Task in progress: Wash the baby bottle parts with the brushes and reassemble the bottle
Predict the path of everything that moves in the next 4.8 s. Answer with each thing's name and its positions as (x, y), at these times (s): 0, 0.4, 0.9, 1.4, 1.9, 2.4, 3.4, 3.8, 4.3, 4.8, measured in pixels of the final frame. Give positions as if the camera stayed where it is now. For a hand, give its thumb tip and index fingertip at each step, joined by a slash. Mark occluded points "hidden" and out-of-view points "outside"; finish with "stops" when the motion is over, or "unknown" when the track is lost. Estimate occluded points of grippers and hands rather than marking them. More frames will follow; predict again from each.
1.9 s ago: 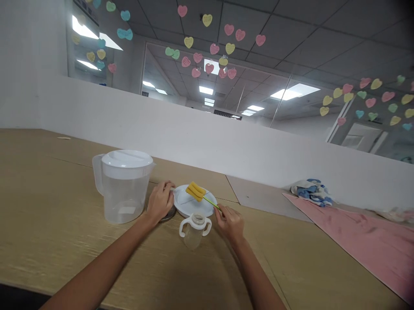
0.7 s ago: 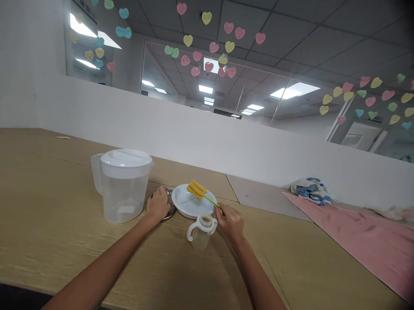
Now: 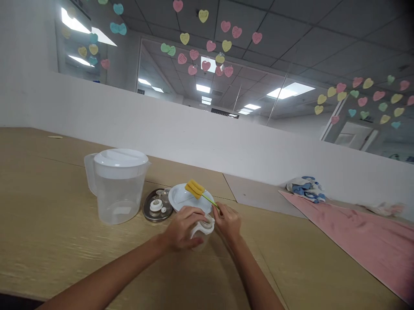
yellow sponge brush with green handle: (202, 195) (203, 195) (209, 191) (203, 196) (202, 205) (201, 200) (216, 206) (216, 203) (217, 210) (217, 218)
clear baby bottle with white handles: (202, 229) (203, 229) (194, 214) (175, 193) (178, 194) (177, 189) (197, 226) stops
left hand: (203, 239)/(206, 221) (206, 234)/(209, 222) (200, 224)/(194, 199) (183, 198)/(183, 182) (180, 202)/(190, 189) (178, 195)/(190, 185) (202, 237)/(203, 213) (178, 198)/(180, 193) (163, 200)/(162, 199) (161, 201)/(162, 203)
right hand: (215, 205)/(215, 205) (216, 205)/(216, 206) (219, 204)/(219, 204) (218, 207)/(217, 203) (215, 211)/(215, 210) (215, 208)/(217, 208) (219, 216)/(220, 220) (220, 209)/(220, 216) (198, 190)/(195, 192) (194, 198)/(191, 199)

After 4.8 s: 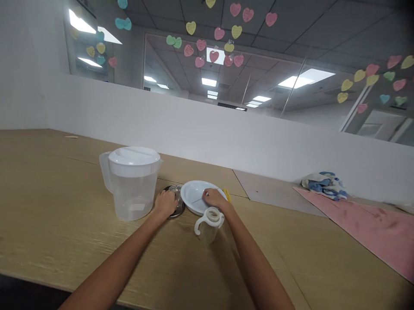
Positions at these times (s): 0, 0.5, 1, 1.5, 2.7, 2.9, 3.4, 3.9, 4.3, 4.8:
thin wire straw brush: (197, 200) (198, 195) (206, 193) (214, 166) (205, 173) (205, 174) (206, 173) (201, 186) (198, 189) hidden
clear bottle straw with round disc and white weight: hidden hidden (180, 179) (190, 182) (195, 196) stops
left hand: (174, 199)/(174, 200) (171, 202)/(177, 194) (179, 189)/(182, 187) (192, 190)/(192, 190) (198, 196)/(198, 199) (197, 197)/(198, 200) (198, 197)/(200, 199) (197, 197)/(199, 199) (197, 198)/(199, 200) (199, 199)/(203, 199)
right hand: (206, 195)/(203, 196) (206, 198)/(201, 191) (209, 186)/(206, 185) (210, 175)/(210, 173) (204, 182)/(197, 183) (204, 180)/(198, 181) (205, 181)/(198, 181) (197, 180)/(193, 182) (200, 172)/(199, 189) (195, 182)/(193, 194)

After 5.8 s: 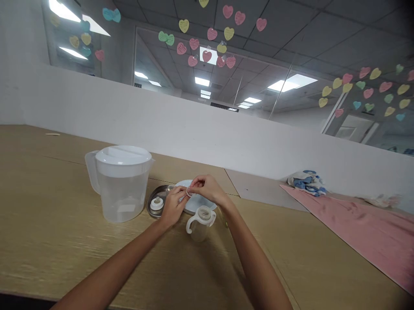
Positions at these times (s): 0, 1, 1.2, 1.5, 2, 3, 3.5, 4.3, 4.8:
thin wire straw brush: hidden (200, 179) (206, 169) (211, 175) (205, 184) (193, 200) stops
clear bottle straw with round disc and white weight: (189, 193) (192, 193) (190, 195) (192, 192) hidden hidden (211, 170) (207, 182) (205, 193)
white bottle collar with nipple: (157, 203) (157, 203) (157, 203) (157, 203) (157, 203) (157, 203) hidden hidden (168, 189)
left hand: (190, 193)/(194, 195) (194, 195)/(196, 198) (191, 196)/(193, 199) (189, 197)/(191, 199) (190, 198)/(192, 199) (183, 195)/(187, 194) (170, 188)/(175, 186) (163, 197)/(171, 189) (175, 189)/(183, 186)
right hand: (189, 190)/(191, 190) (208, 166)/(203, 168) (227, 157)/(224, 157) (231, 160)/(229, 159) unknown

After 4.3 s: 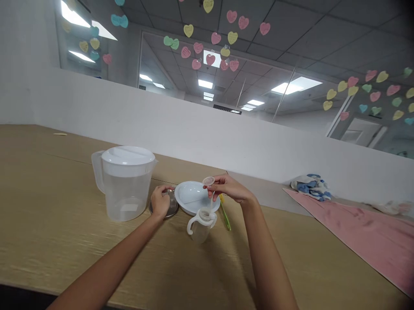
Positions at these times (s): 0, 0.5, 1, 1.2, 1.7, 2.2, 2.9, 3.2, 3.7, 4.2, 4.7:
clear bottle straw with round disc and white weight: (209, 183) (206, 194) (205, 210) (205, 210) (205, 210) (205, 210) (205, 210) (205, 210) hidden hidden hidden
white bottle collar with nipple: hidden (170, 190) (188, 197) (193, 187) (192, 182) (197, 184) (211, 180) (210, 193) (204, 210) stops
left hand: (165, 197)/(173, 190) (177, 190)/(185, 187) (188, 204)/(198, 200) (186, 199)/(195, 192) (189, 192)/(188, 191) (192, 193)/(193, 193) (191, 194)/(194, 191) (198, 209)/(200, 202) (203, 221)/(200, 202) stops
right hand: (207, 188)/(204, 191) (205, 200)/(202, 200) (195, 210)/(187, 195) (192, 196)/(192, 190) (190, 188)/(194, 177) (195, 190)/(192, 181) (205, 186)/(205, 175) (213, 191)/(211, 190) (208, 214)/(206, 206) (210, 210)/(206, 207) (213, 205)/(208, 202)

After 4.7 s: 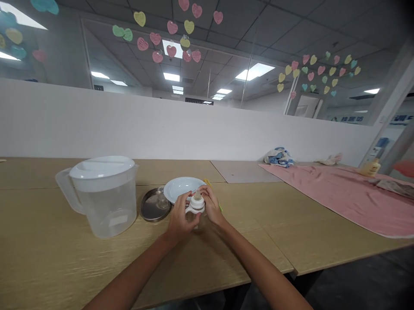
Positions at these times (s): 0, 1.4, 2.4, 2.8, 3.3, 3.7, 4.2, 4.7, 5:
clear dome bottle cap: (162, 198) (162, 198) (160, 196) (159, 196) (180, 188) (197, 195) (198, 200) (197, 197) (201, 193)
right hand: (202, 193)/(198, 192) (193, 204)/(193, 198) (192, 205)/(196, 198) (191, 206)/(196, 196) (189, 209)/(197, 191) (190, 210)/(201, 185) (192, 206)/(201, 188) (194, 207)/(198, 189) (198, 199)/(199, 191)

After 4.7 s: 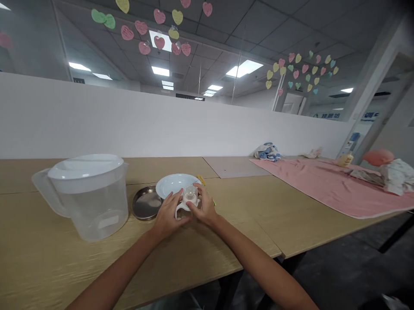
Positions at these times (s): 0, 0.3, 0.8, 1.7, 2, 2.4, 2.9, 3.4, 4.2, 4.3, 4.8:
clear bottle straw with round disc and white weight: hidden hidden hidden hidden hidden hidden (189, 214) (204, 177) (190, 169) (197, 166) (202, 170)
white bottle collar with nipple: (190, 199) (190, 203) (190, 203) (190, 201) (191, 199) (190, 201) (192, 198) (197, 182) (183, 173) (190, 169) (196, 173)
clear dome bottle cap: (190, 194) (195, 190) (199, 186) (172, 192) (172, 192) (172, 192) (172, 192) (172, 192) hidden hidden hidden
left hand: (191, 217)/(185, 193) (193, 219)/(189, 201) (192, 220)/(188, 205) (192, 220)/(188, 206) (192, 218)/(188, 205) (192, 218)/(188, 203) (192, 218)/(188, 205) (193, 219)/(189, 200) (178, 180)/(181, 180) (175, 179)/(179, 183) (182, 189)/(182, 184)
right hand: (187, 204)/(192, 186) (192, 195)/(192, 188) (197, 189)/(201, 178) (185, 207)/(189, 200) (188, 205)/(188, 197) (202, 190)/(197, 183) (195, 200)/(191, 189) (197, 185)/(199, 177) (182, 176)/(186, 169) (195, 168)/(196, 166) (195, 172)/(197, 172)

